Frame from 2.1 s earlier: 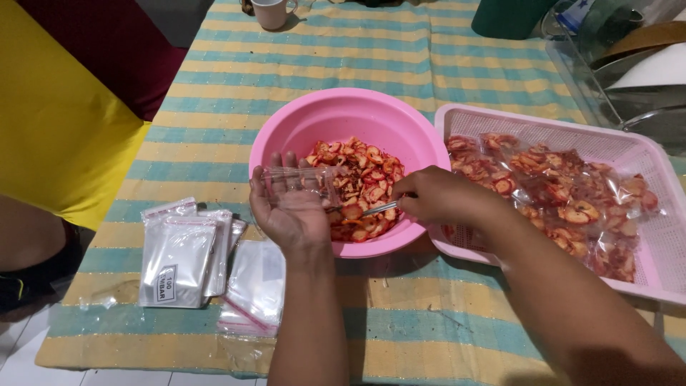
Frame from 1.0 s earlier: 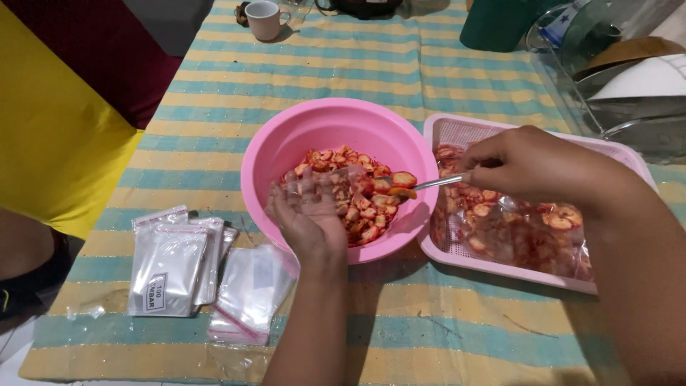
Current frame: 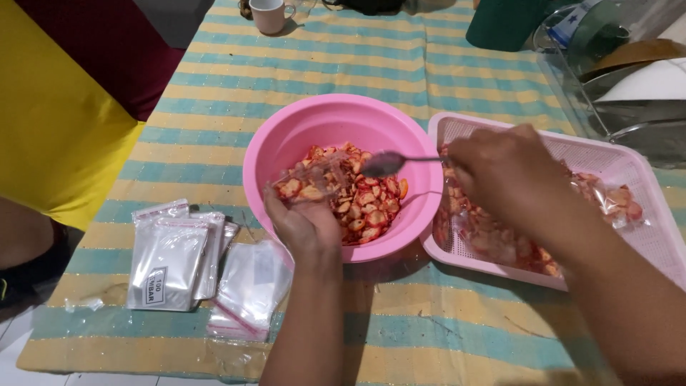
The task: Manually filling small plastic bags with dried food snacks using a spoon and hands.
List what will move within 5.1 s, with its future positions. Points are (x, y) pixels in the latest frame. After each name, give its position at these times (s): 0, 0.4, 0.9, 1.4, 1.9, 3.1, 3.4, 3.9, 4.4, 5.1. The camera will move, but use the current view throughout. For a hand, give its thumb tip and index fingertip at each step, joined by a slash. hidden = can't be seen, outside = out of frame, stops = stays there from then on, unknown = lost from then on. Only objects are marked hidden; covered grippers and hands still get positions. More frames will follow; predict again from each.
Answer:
metal spoon: (405, 160) (399, 208) (398, 209) (399, 210) (384, 220) (362, 216) (363, 220) (372, 204) (419, 184) (402, 179)
small clear plastic bag: (312, 182) (317, 181) (318, 183) (319, 182) (319, 183) (295, 185) (296, 183) (296, 183) (302, 182) (316, 184)
left hand: (264, 183)/(274, 177) (269, 180)/(275, 179) (270, 181)/(275, 176) (270, 182)/(275, 179) (271, 183)/(276, 179) (244, 187)/(247, 179) (244, 187)/(248, 178) (242, 188)/(247, 179) (249, 187)/(254, 180) (271, 186)/(270, 174)
right hand: (454, 163)/(451, 161) (427, 206)/(425, 207) (436, 208)/(434, 214) (438, 206)/(434, 209) (415, 215)/(414, 221) (397, 213)/(395, 222) (397, 217)/(392, 225) (414, 206)/(404, 210) (466, 188)/(457, 191) (457, 175)/(450, 179)

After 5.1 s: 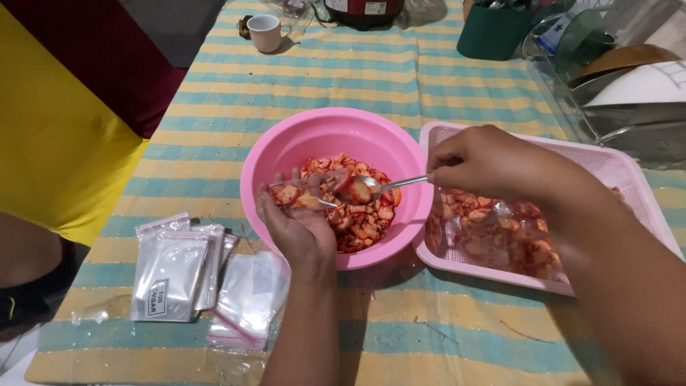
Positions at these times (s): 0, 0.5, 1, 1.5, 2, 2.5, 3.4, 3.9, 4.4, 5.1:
metal spoon: (389, 186) (367, 167) (395, 147) (385, 167) (395, 160) (389, 154) (384, 199) (374, 207) (380, 204) hidden
small clear plastic bag: (309, 193) (343, 186) (341, 170) (339, 177) (337, 174) (339, 175) (339, 179) (340, 178) (352, 181) (390, 202)
left hand: (265, 195)/(265, 185) (298, 187)/(306, 170) (326, 195)/(311, 169) (324, 186)/(310, 169) (320, 185)/(309, 174) (329, 185)/(310, 171) (328, 186)/(309, 181) (330, 185)/(311, 179) (341, 185)/(324, 172) (379, 193)/(361, 168)
right hand: (440, 180)/(435, 185) (405, 154)/(416, 170) (447, 148)/(455, 152) (438, 164)/(440, 162) (451, 159)/(447, 153) (447, 159)/(441, 151) (412, 202)/(411, 196) (393, 205)/(400, 206) (393, 192)/(395, 166) (406, 203)/(412, 188)

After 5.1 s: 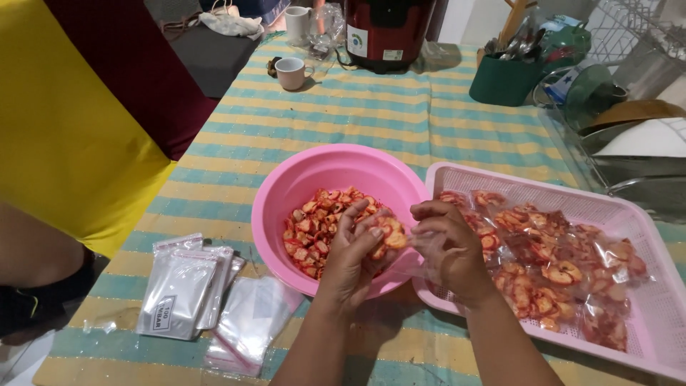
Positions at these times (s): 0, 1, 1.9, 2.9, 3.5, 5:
small clear plastic bag: (390, 238) (404, 245) (397, 245) (401, 245) (401, 248) (415, 285)
left hand: (380, 229)/(366, 203) (392, 237)/(399, 231) (377, 227)/(382, 232) (386, 232)/(381, 228) (385, 232)/(378, 220) (408, 257)/(413, 234)
right hand: (406, 241)/(412, 226) (418, 230)/(424, 231) (412, 240)/(415, 231) (416, 236)/(415, 231) (419, 246)/(415, 237) (419, 230)/(416, 231)

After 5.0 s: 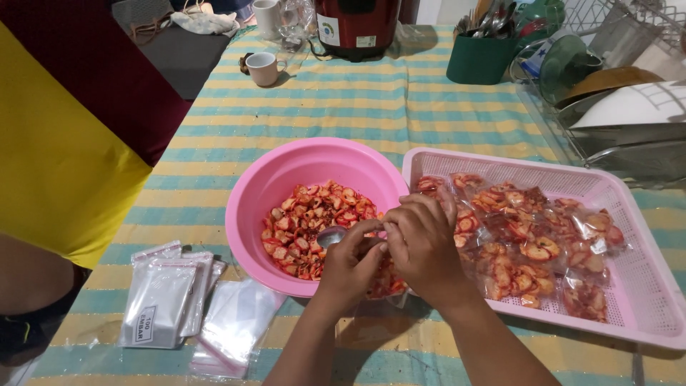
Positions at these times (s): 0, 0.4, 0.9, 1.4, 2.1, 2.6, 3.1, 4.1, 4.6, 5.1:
small clear plastic bag: (388, 277) (388, 277) (389, 277) (391, 277) (391, 278) (391, 279) (390, 277) (388, 268) (380, 258) (378, 257)
left hand: (381, 249)/(384, 226) (383, 249)/(388, 228) (383, 251)/(390, 231) (384, 251)/(391, 234) (383, 252)/(388, 230) (386, 255)/(392, 231) (385, 255)/(392, 233) (377, 243)/(380, 220) (358, 230)/(361, 215) (356, 229)/(357, 220)
right hand: (387, 221)/(385, 222) (387, 224)/(384, 226) (393, 223)/(394, 228) (406, 218)/(401, 223) (387, 235)/(386, 229) (388, 231)/(393, 229) (393, 228)/(395, 227) (467, 197)/(466, 196) (495, 189)/(499, 182) (384, 250)/(383, 240)

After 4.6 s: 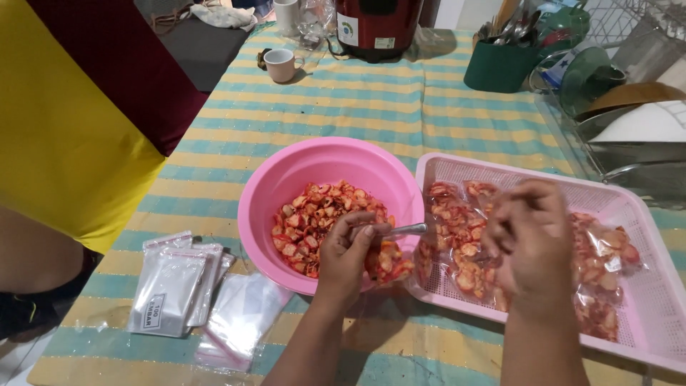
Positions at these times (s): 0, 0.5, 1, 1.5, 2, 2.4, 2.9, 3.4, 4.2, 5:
small clear plastic bag: (390, 261) (388, 258) (389, 257) (392, 245) (393, 248) (392, 248) (394, 250) (394, 253) (401, 254) (403, 253)
left hand: (369, 231)/(372, 216) (367, 230)/(369, 221) (366, 227)/(368, 217) (379, 237)/(384, 228) (374, 237)/(377, 236) (373, 239)/(380, 230) (371, 235)/(371, 231) (378, 237)/(371, 233) (377, 238)/(378, 221) (379, 248)/(381, 251)
right hand: (512, 197)/(517, 190) (395, 252)/(394, 242) (400, 248)/(398, 240) (411, 236)/(406, 229) (416, 238)/(407, 226) (419, 239)/(408, 225) (413, 243)/(405, 233) (412, 241)/(406, 232) (419, 244)/(409, 236) (432, 247)/(417, 247)

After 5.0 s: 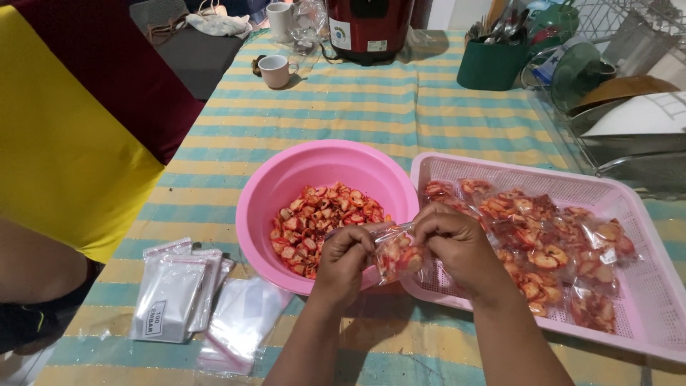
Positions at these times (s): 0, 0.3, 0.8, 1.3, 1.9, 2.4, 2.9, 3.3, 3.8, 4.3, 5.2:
small clear plastic bag: (399, 251) (397, 233) (402, 230) (404, 231) (392, 215) (388, 215) (387, 216) (384, 214) (384, 215) (384, 216) (377, 226)
left hand: (375, 246)/(377, 250) (358, 230)/(356, 219) (386, 241)/(381, 242) (383, 242)/(379, 243) (370, 235)/(366, 239) (369, 234)/(366, 239) (369, 234)/(365, 238) (365, 235)/(361, 240) (367, 234)/(361, 236) (367, 234)/(356, 226) (373, 236)/(360, 204)
right hand: (428, 244)/(413, 244) (436, 232)/(424, 237) (437, 226)/(425, 237) (432, 224)/(423, 215) (442, 208)/(437, 195) (419, 218)/(420, 214) (416, 215)/(418, 213) (414, 212)/(414, 192) (418, 216)/(409, 213) (418, 217)/(410, 213) (406, 230)/(397, 224)

